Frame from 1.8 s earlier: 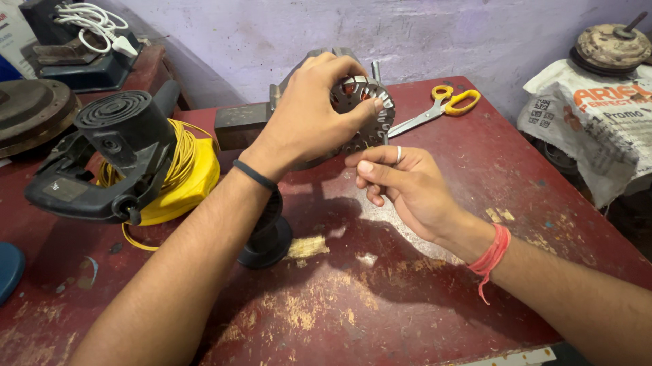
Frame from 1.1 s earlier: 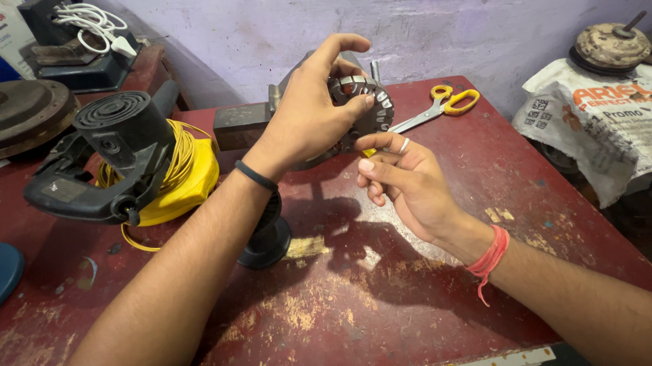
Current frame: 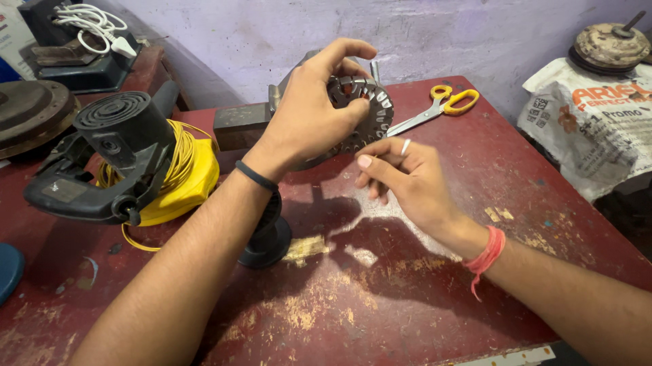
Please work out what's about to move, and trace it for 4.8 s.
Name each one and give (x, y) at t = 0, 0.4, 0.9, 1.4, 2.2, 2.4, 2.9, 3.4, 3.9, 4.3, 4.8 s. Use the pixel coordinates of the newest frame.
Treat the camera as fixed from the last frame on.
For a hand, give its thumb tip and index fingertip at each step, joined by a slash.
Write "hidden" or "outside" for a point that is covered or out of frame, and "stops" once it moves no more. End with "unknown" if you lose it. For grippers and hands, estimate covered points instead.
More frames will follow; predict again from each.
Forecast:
yellow-handled screwdriver: (398, 180) (404, 185) (442, 131) (491, 185) (457, 187) (457, 189) (457, 181) (463, 183) (469, 178) (467, 170) (455, 175)
thin copper wire: (357, 151) hidden hidden hidden (357, 113) (358, 113) (357, 111) (356, 116) hidden hidden hidden
left hand: (360, 101)/(370, 52) (348, 73)/(334, 62) (383, 137)/(322, 151) (350, 157)/(329, 157) (359, 153)/(341, 159) (349, 159)/(337, 164) (356, 151)/(335, 159) (350, 170)/(334, 174) (346, 103)/(329, 101) (350, 90)/(362, 46) (357, 93)/(362, 56)
right hand: (365, 161)/(359, 161) (390, 183)/(409, 175) (429, 118)/(435, 117) (447, 149)/(468, 143) (420, 150)/(435, 150) (421, 153)/(436, 152) (418, 147)/(430, 146) (421, 146)/(435, 148) (429, 142)/(442, 141) (424, 135)/(440, 131) (415, 137)/(426, 138)

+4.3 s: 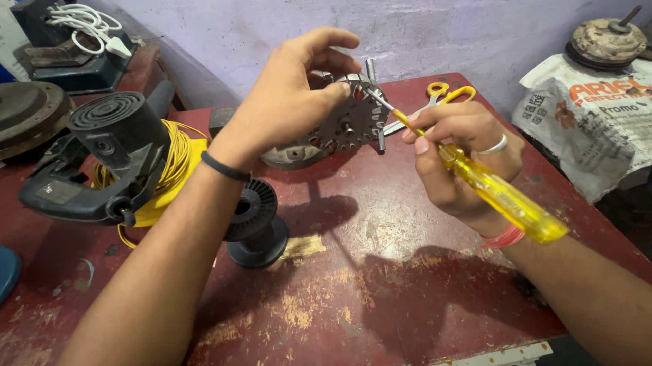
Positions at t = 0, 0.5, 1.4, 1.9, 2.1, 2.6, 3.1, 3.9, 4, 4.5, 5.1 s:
yellow-handled screwdriver: (465, 167) (453, 172) (454, 160) (472, 157) (469, 158) (504, 159) (397, 165) (373, 220) stops
thin copper wire: hidden hidden hidden hidden hidden hidden hidden (356, 153) (357, 152) (363, 150) (340, 189)
left hand: (347, 88)/(358, 44) (354, 91)/(359, 54) (356, 98)/(355, 82) (353, 98)/(350, 90) (354, 94)/(348, 92) (352, 97)/(345, 91) (361, 96)/(347, 90) (365, 96)/(363, 62) (366, 95)/(364, 64) (362, 98)/(366, 70) (342, 78)/(319, 50)
right hand: (421, 132)/(437, 128) (412, 134)/(423, 135) (394, 137)/(416, 123) (412, 132)/(428, 121) (408, 132)/(424, 122) (450, 130)/(469, 119) (372, 173)/(385, 175) (361, 166)/(359, 160) (362, 160)/(358, 149) (366, 175)/(369, 184) (341, 203)/(350, 207)

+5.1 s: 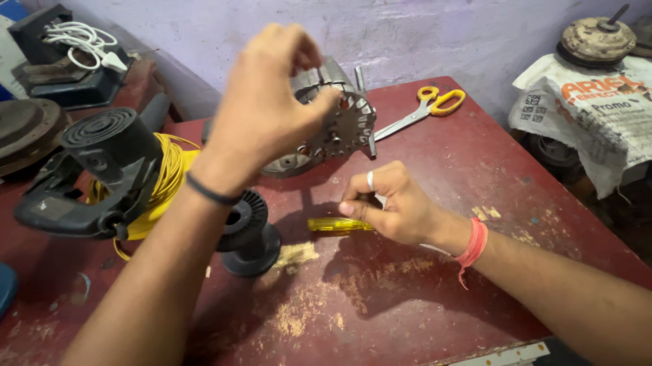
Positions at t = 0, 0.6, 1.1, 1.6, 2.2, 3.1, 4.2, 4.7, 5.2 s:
thin copper wire: (339, 193) (337, 131) hidden hidden hidden hidden hidden hidden hidden
left hand: (337, 84)/(313, 57) (328, 206)/(311, 190) (332, 111)/(362, 101) (326, 101)/(360, 78) (332, 85)/(365, 76) (346, 71)/(340, 92) (345, 109)/(360, 106) (332, 106)/(368, 63) (331, 96)/(353, 92)
right hand: (340, 208)/(350, 211) (356, 165)/(356, 153) (349, 169)/(349, 126) (339, 195)/(339, 133) (342, 198)/(334, 131) (336, 202)/(333, 133) (329, 225)/(320, 157) (334, 212)/(337, 139) (332, 214)/(332, 143)

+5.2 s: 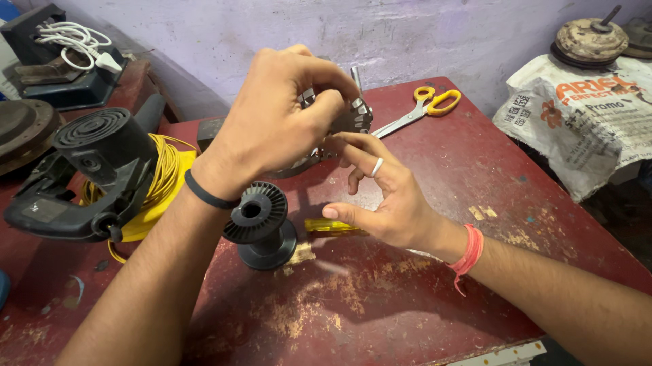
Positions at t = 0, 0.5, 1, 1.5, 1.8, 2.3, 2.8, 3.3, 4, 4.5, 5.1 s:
thin copper wire: hidden hidden hidden hidden hidden (339, 162) (347, 148) (343, 161) (348, 153) (346, 167) (340, 170)
left hand: (328, 97)/(350, 92) (322, 98)/(356, 71) (344, 108)/(371, 88) (333, 99)/(352, 82) (332, 85)/(343, 81) (337, 103)/(350, 82) (325, 91)/(343, 82) (329, 93)/(344, 83) (337, 102)/(342, 97) (346, 108)/(348, 93) (348, 108)/(348, 72)
right hand: (329, 215)/(329, 143) (330, 212)/(332, 139) (331, 204)/(333, 134) (332, 207)/(334, 137) (332, 210)/(333, 139) (343, 188)/(343, 143) (354, 162)/(352, 150) (354, 165)/(351, 141) (361, 178)/(359, 177) (352, 203)/(354, 207) (340, 191)/(341, 194)

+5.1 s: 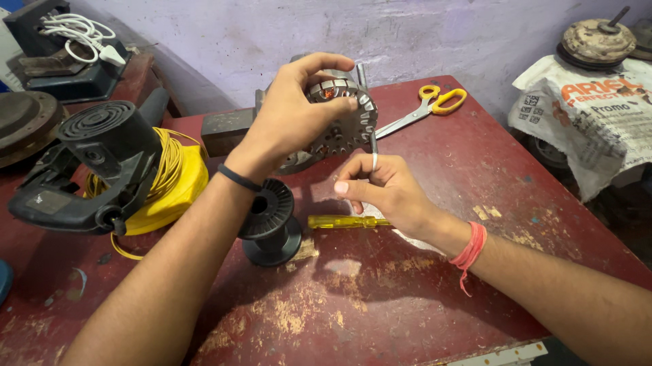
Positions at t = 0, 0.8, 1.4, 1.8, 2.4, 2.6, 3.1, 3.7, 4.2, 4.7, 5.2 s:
thin copper wire: (341, 168) (340, 167) (340, 169) (345, 165) (353, 102) hidden hidden hidden hidden hidden hidden
left hand: (351, 106)/(351, 70) (346, 107)/(350, 93) (349, 103)/(343, 98) (354, 102)/(347, 99) (358, 107)/(342, 98) (349, 115)/(341, 90) (325, 118)/(308, 120) (319, 126)/(312, 118) (340, 138)/(338, 125) (346, 116)/(339, 114) (345, 111)/(328, 122)
right hand: (341, 189)/(342, 192) (343, 202)/(344, 213) (344, 214)/(349, 225) (351, 213)/(354, 220) (362, 97)/(357, 89) (361, 112)/(359, 98) (347, 117)/(344, 102) (349, 132)/(341, 119) (373, 128)/(360, 119) (354, 93)/(355, 90) (354, 81)/(349, 88)

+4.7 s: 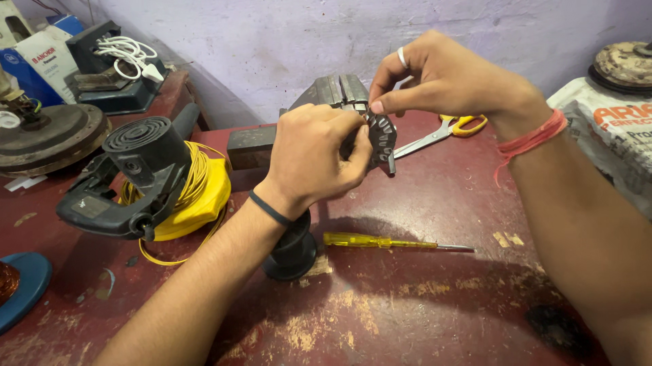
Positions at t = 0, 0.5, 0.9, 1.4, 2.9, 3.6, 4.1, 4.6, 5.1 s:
black plastic spool: (289, 248) (289, 248) (289, 248) (289, 248) (289, 248) (281, 252) (304, 258) stops
left hand: (366, 132)/(359, 130) (365, 127)/(348, 137) (363, 136)/(348, 143) (367, 150)/(347, 155) (337, 172)/(343, 172) (320, 198)/(335, 193) (347, 170)/(344, 176) (355, 124)/(334, 112) (361, 137)/(341, 120)
right hand: (375, 110)/(376, 107) (376, 98)/(370, 105) (368, 100)/(367, 108) (366, 97)/(358, 106) (375, 140)/(350, 127) (371, 145)/(360, 141) (384, 162)/(369, 151) (376, 117)/(371, 109) (368, 99)/(366, 102)

